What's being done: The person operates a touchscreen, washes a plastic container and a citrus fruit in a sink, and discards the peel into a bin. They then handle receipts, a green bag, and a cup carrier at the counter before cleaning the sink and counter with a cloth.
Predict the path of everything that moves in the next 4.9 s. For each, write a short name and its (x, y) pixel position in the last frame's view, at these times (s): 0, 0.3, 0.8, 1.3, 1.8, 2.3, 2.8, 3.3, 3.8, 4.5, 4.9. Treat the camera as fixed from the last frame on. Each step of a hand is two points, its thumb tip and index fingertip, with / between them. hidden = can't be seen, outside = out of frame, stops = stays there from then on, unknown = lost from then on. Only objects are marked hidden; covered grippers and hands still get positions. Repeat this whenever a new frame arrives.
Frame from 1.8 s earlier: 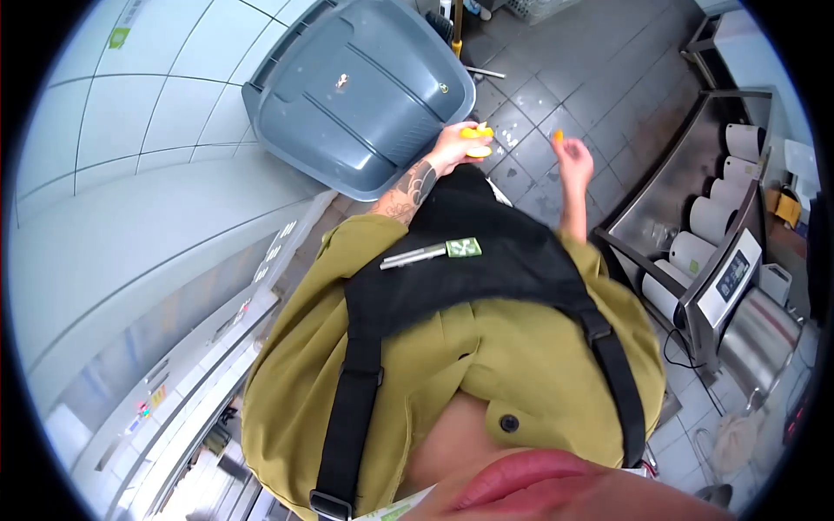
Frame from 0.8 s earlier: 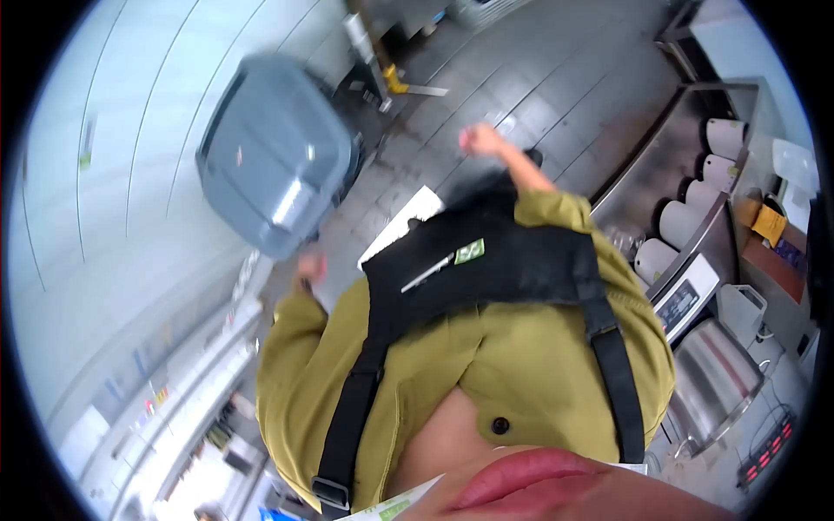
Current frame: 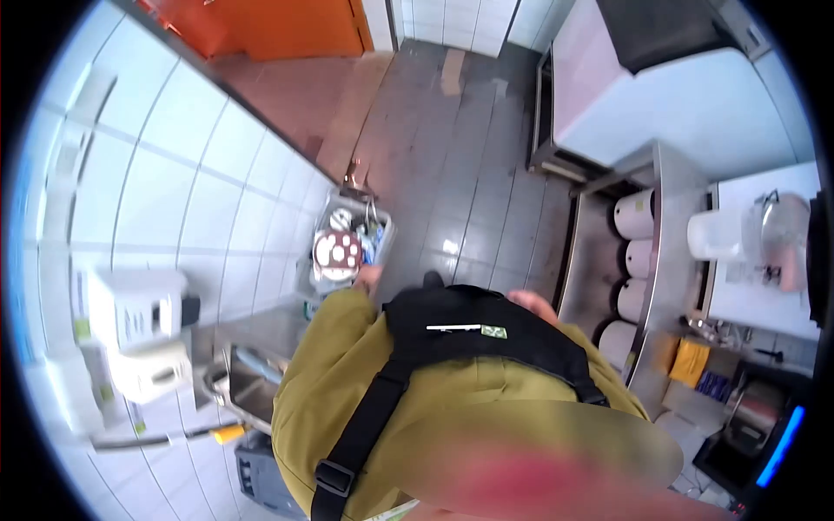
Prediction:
left hand: (383, 268)/(381, 266) (432, 62)/(434, 61) (292, 108)/(295, 110) (207, 67)/(209, 70) (167, 94)/(169, 94) (112, 148)/(113, 149) (122, 215)/(125, 213) (110, 282)/(111, 281) (103, 309)/(103, 308) (68, 325)/(68, 326) (61, 317)/(60, 318)
right hand: (518, 288)/(517, 290) (489, 190)/(494, 197) outside unknown

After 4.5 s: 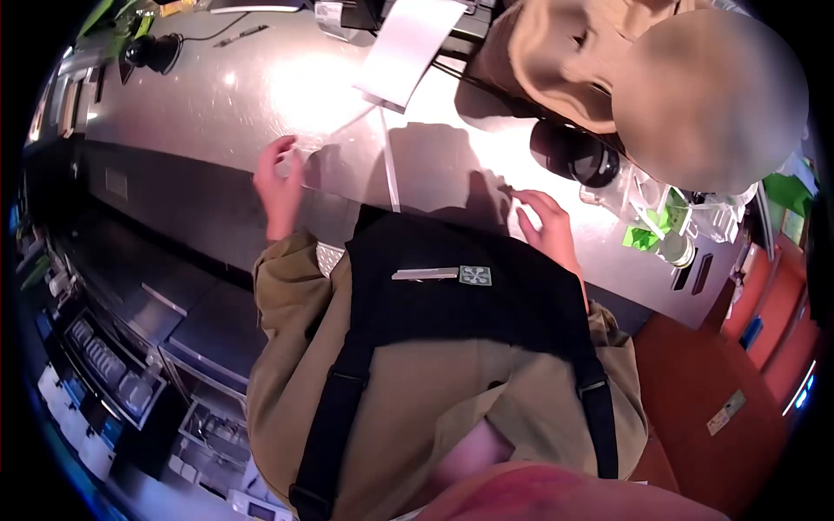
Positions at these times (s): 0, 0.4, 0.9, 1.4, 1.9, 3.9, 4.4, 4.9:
printed paper receipt: (408, 47) outside outside (296, 67) (298, 92) (300, 94) (263, 115) (329, 164)
white paper strip: (352, 121) (352, 121) (352, 121) (352, 121) (352, 121) (352, 121) (352, 121) (430, 144)
long white paper strip: (390, 163) (390, 163) (390, 163) (390, 163) (390, 163) (390, 163) (391, 177) (424, 181)
left hand: (294, 150)/(290, 140) (323, 67)/(314, 30) (269, 41)/(276, 31) (269, 118)/(263, 124) (262, 130)/(250, 133) (259, 131)/(252, 142) (231, 133)/(233, 140) (288, 171)/(283, 175)
right hand: (519, 211)/(521, 192) (371, 12)/outside unknown

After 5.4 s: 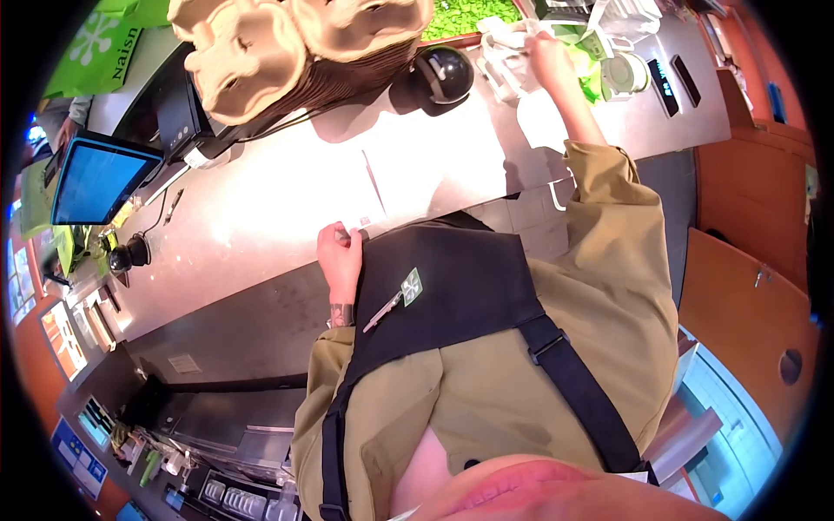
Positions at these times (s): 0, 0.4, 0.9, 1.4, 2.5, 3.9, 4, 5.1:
dark gray cloth: hidden hidden hidden hidden hidden (435, 497) (435, 497) (412, 488)
left hand: (356, 231)/(342, 228) (364, 217)/(344, 201) (625, 14)/(613, 16) (621, 10)/(617, 9) (351, 238)/(328, 223) (396, 479)/(398, 479) (406, 489)/(409, 490) (400, 493)/(406, 499)
right hand: (535, 51)/(529, 45) (596, 18)/(601, 9) (610, 14)/(607, 22) (626, 30)/(627, 35) (410, 117)/(410, 115) (316, 404)/(310, 397) (320, 411)/(316, 405) (342, 505)/(340, 502)

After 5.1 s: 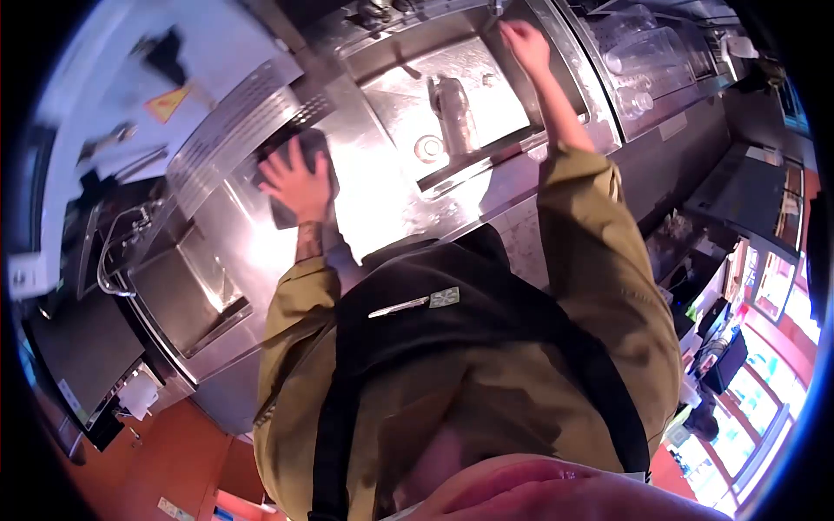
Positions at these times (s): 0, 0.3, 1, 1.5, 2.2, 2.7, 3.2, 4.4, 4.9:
clear plastic shaker cup: (452, 115) (452, 115) (481, 77) (501, 82) (512, 55) (496, 63) (501, 93) (519, 74) outside

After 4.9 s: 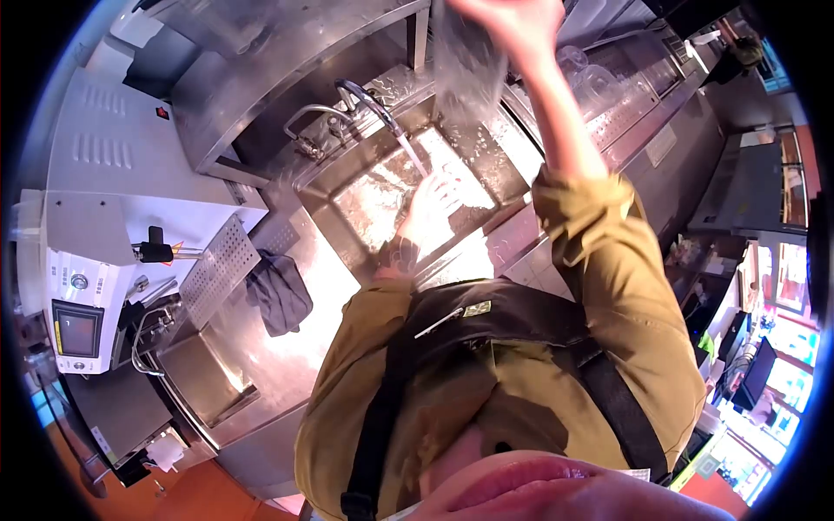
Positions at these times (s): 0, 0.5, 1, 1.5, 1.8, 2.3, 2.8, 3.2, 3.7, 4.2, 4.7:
clear plastic shaker cup: (602, 91) (602, 91) (564, 117) (416, 162) (440, 165) (462, 189) (422, 155) (451, 163) (488, 69) hidden hidden
left hand: (430, 174)/(451, 174) (427, 206)/(440, 206) (501, 181)/(478, 142) (438, 164)/(404, 144) (428, 165)/(411, 149) (420, 173)/(428, 176) (441, 160)/(404, 143) (408, 153)/(403, 149) (422, 164)/(455, 162) (410, 183)/(427, 182) (457, 199)/(465, 196)
right hand: outside outside (561, 134)/(579, 75) (479, 216)/(475, 155) (475, 206)/(480, 157) (490, 186)/(502, 169) (483, 186)/(499, 166) (478, 180)/(505, 148) (471, 73)/(532, 10) outside (572, 156)/(590, 145)

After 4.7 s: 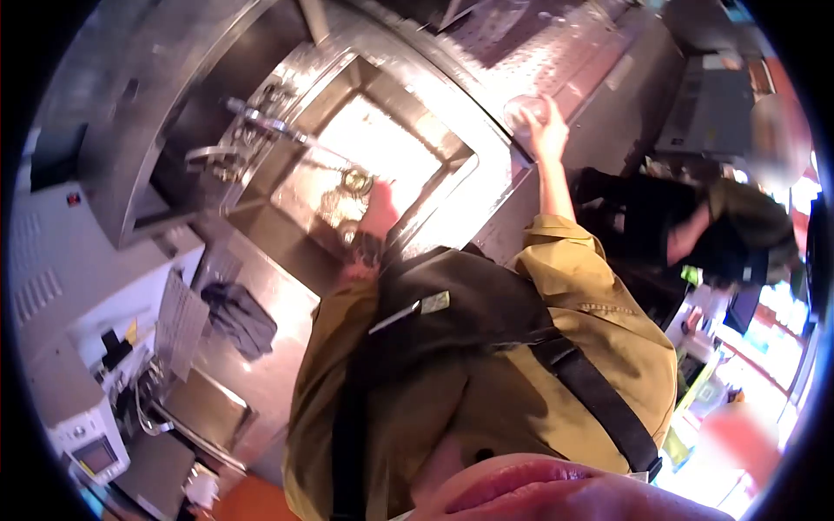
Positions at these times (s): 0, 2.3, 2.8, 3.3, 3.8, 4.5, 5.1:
clear domed shaker lid: (525, 115) hidden (343, 230) (319, 202) (380, 176) (379, 175) (304, 192)
small clear shaker cap: hidden hidden (365, 120) (361, 150) (383, 136) (409, 127) (305, 164)

